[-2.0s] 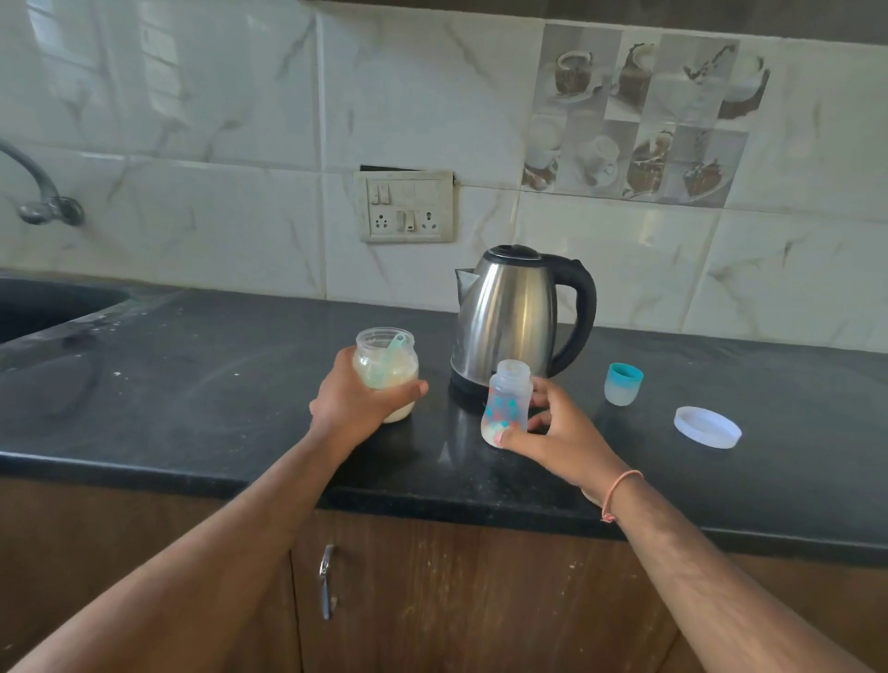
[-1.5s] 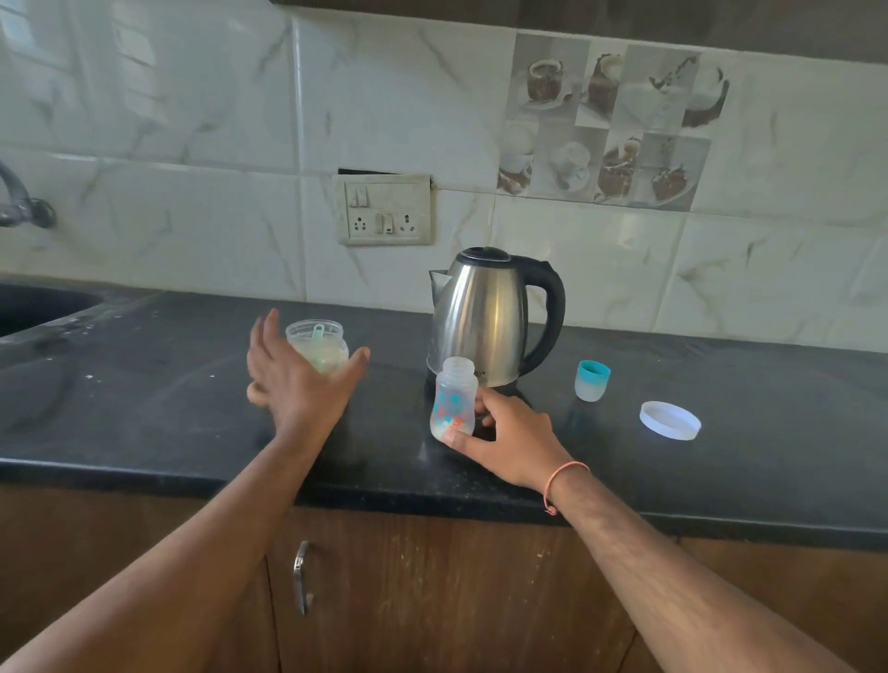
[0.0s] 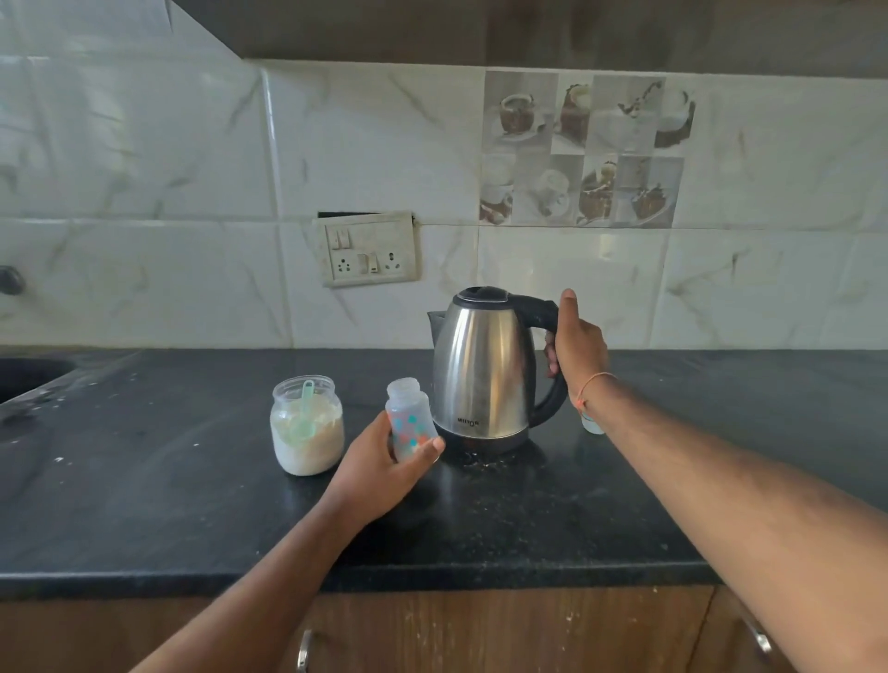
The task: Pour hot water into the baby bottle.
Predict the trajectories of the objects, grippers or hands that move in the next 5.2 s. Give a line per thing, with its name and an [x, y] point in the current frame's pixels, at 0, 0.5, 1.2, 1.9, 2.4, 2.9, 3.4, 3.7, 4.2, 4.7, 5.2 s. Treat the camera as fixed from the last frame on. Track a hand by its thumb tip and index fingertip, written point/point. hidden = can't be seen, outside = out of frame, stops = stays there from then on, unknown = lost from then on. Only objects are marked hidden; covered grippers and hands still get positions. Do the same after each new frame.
patterned plastic baby bottle: [411, 420] [408, 421] [419, 419] [426, 427] stops
steel electric kettle with black handle: [484, 370] [498, 381] [546, 400] stops
left hand: [439, 438]/[421, 421] [438, 435]/[420, 422] [439, 431]/[429, 422] [446, 440]/[430, 409] [446, 440]/[426, 403] [445, 439]/[426, 402] [444, 440]/[429, 408] [444, 440]/[427, 407] [445, 440]/[427, 404] stops
right hand: [570, 295]/[544, 345] [592, 301]/[571, 354] [625, 280]/[623, 338] [602, 265]/[610, 323] [602, 268]/[612, 324] [605, 268]/[611, 323] [603, 268]/[612, 324] [605, 267]/[612, 325] [605, 267]/[610, 324] [602, 267]/[611, 323] [597, 266]/[605, 321]

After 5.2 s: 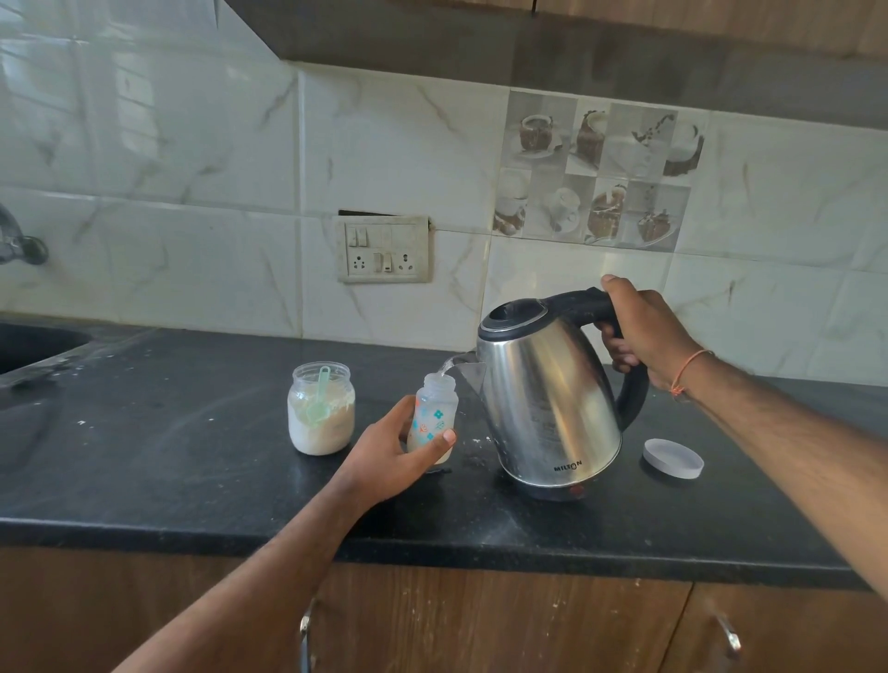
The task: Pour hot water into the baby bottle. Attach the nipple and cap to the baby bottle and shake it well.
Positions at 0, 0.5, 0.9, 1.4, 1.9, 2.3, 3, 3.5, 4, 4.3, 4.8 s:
patterned plastic baby bottle: [434, 419] [433, 419] [434, 418] [440, 425] [436, 422] [430, 418] [430, 417] [430, 419] [436, 431] [451, 435] [482, 456]
steel electric kettle with black handle: [547, 398] [545, 399] [547, 399] [552, 401] [557, 413] [549, 408] [483, 371] [473, 364] stops
left hand: [452, 431]/[431, 394] [453, 431]/[431, 395] [453, 430]/[433, 397] [457, 437]/[443, 406] [456, 434]/[436, 397] [450, 430]/[430, 397] [449, 429]/[429, 393] [452, 429]/[429, 393] [462, 447]/[435, 402] [485, 450]/[449, 402] [507, 479]/[477, 421]
right hand: [605, 279]/[608, 331] [604, 279]/[609, 329] [606, 281]/[610, 332] [623, 289]/[625, 339] [657, 344]/[641, 377] [653, 345]/[634, 374] [574, 315]/[540, 343] [559, 305]/[525, 341] [536, 418]/[540, 399] [562, 442]/[576, 414] [584, 411]/[625, 387]

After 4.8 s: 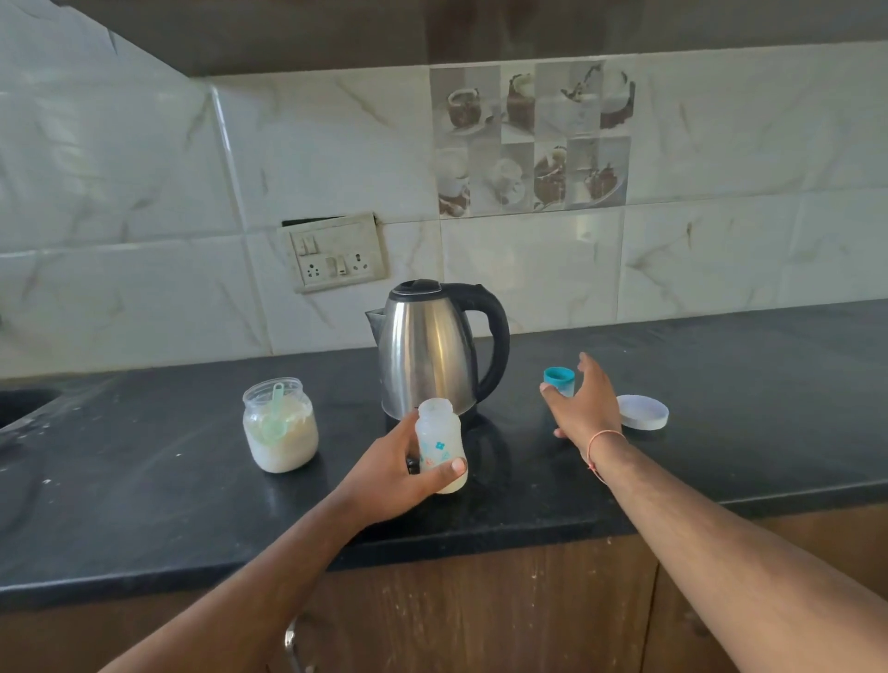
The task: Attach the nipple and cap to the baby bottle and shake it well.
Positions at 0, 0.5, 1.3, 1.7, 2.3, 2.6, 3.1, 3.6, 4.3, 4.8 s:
bottle nipple with teal ring: [559, 377] [551, 372] [481, 404] [432, 400] [430, 406] stops
right hand: [545, 381]/[584, 351] [540, 370]/[574, 341] [481, 422]/[495, 372] [437, 417]/[449, 383] [439, 420]/[448, 384] [434, 419]/[448, 388] [426, 425]/[451, 378] [429, 423]/[449, 385] [429, 422]/[445, 382] [435, 418]/[443, 381]

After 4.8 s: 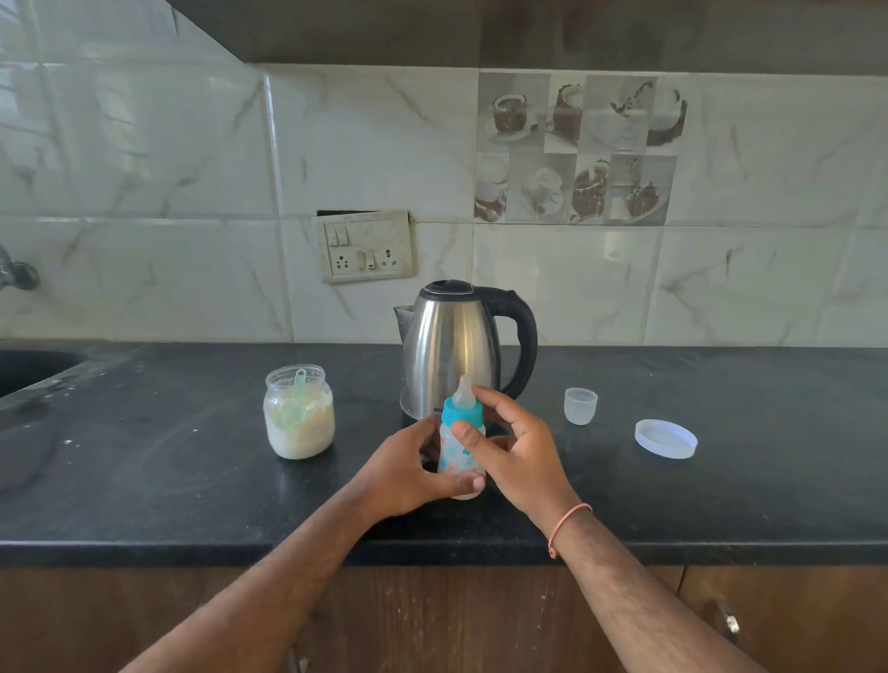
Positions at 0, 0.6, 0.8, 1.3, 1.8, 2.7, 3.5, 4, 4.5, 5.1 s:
left hand: [480, 475]/[460, 428] [481, 476]/[461, 428] [481, 476]/[460, 428] [481, 477]/[462, 429] [482, 478]/[461, 429] [481, 476]/[462, 426] [482, 477]/[463, 428] [479, 485]/[467, 449] [479, 486]/[464, 450] [477, 481]/[461, 464]
right hand: [458, 421]/[470, 384] [464, 418]/[472, 388] [461, 420]/[474, 391] [464, 420]/[475, 395] [465, 423]/[480, 402] [460, 424]/[479, 379] [460, 425]/[470, 383] [466, 418]/[463, 389] [454, 412]/[446, 391] [441, 412]/[461, 386]

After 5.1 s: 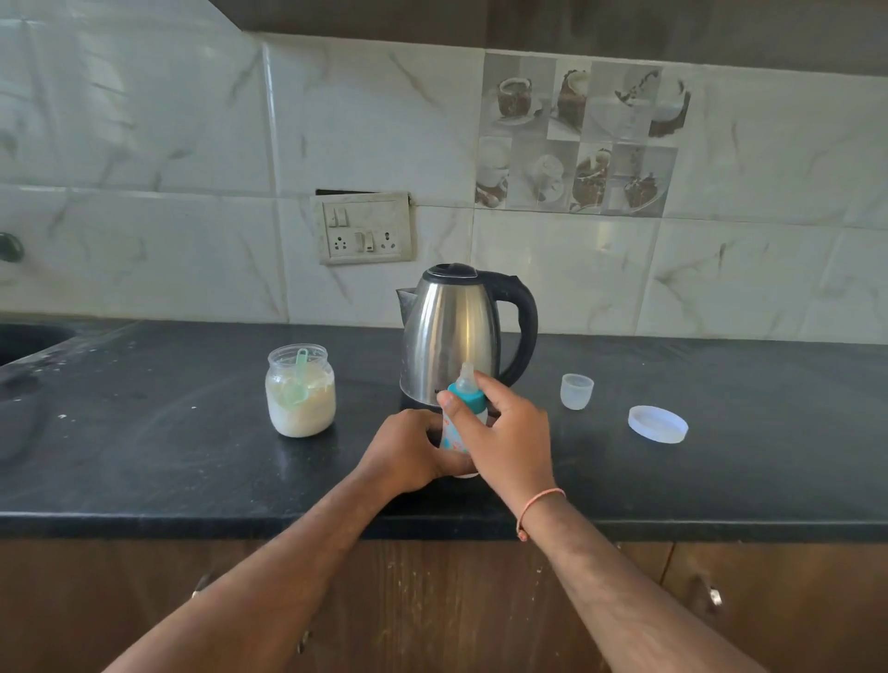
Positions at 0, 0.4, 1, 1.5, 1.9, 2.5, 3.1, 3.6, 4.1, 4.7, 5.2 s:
patterned plastic baby bottle: [461, 434] [463, 433] [465, 434] [465, 434] [464, 433] [463, 433] [463, 434] [465, 432] [466, 434] [581, 392] [566, 390]
bottle nipple with teal ring: [466, 395] [464, 394] [468, 396] [467, 398] [466, 397] [465, 396] [464, 399] [467, 401] [469, 398] [630, 411] [612, 394]
clear plastic bottle cap: [576, 391] [576, 391] [576, 391] [576, 387] [538, 401] [506, 367] [466, 376] [467, 379] [470, 377] [643, 418] [624, 396]
left hand: [478, 461]/[462, 444] [482, 461]/[464, 433] [488, 467]/[466, 434] [481, 463]/[464, 421] [484, 459]/[460, 415] [482, 456]/[458, 417] [483, 459]/[461, 422] [476, 459]/[470, 428] [464, 462]/[454, 393] [432, 389]/[432, 375] [420, 387]/[438, 389]
right hand: [446, 392]/[465, 368] [461, 395]/[444, 374] [465, 405]/[486, 356] [559, 386]/[603, 368] [522, 407]/[547, 383] [489, 384]/[503, 345] [461, 393]/[460, 351] [436, 426]/[463, 356] [444, 432]/[474, 355] [587, 376]/[617, 390] [573, 373]/[609, 379]

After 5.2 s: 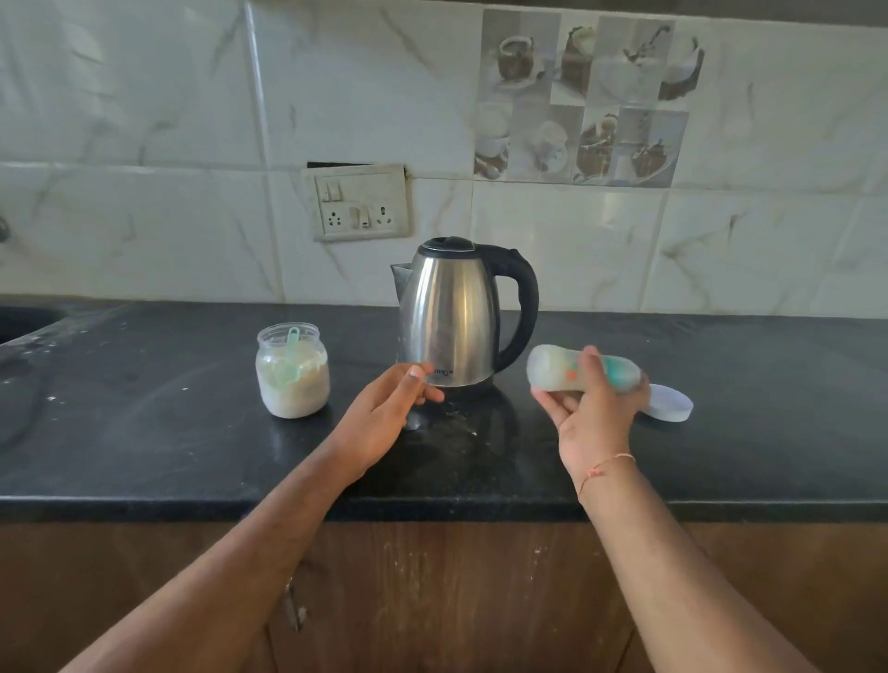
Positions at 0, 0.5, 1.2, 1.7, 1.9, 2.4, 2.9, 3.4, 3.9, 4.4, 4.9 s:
patterned plastic baby bottle: [568, 369] [529, 388] [519, 389] [558, 376] [575, 367] [537, 372] [493, 393] [486, 409] [493, 402] [483, 398] [463, 390]
bottle nipple with teal ring: [616, 373] [570, 365] [562, 364] [612, 376] [624, 388] [585, 366] [533, 365] [521, 371] [534, 369] [519, 366] [489, 347]
clear plastic bottle cap: [629, 375] [585, 360] [576, 360] [627, 379] [637, 395] [596, 367] [546, 356] [532, 360] [544, 360] [531, 355] [497, 331]
left hand: [415, 366]/[434, 369] [428, 379]/[438, 375] [437, 389]/[441, 380] [455, 406]/[450, 386] [454, 405]/[451, 387] [438, 379]/[451, 386] [436, 374]/[452, 387] [434, 377]/[453, 391] [426, 371]/[444, 377] [470, 422]/[448, 383] [461, 406]/[456, 432]
right hand: [575, 351]/[612, 357] [549, 357]/[581, 348] [546, 357]/[576, 352] [569, 353]/[609, 358] [582, 354]/[612, 365] [555, 353]/[589, 353] [513, 361]/[548, 344] [514, 366]/[544, 349] [524, 360]/[552, 348] [492, 357]/[532, 330] [478, 369]/[530, 327]

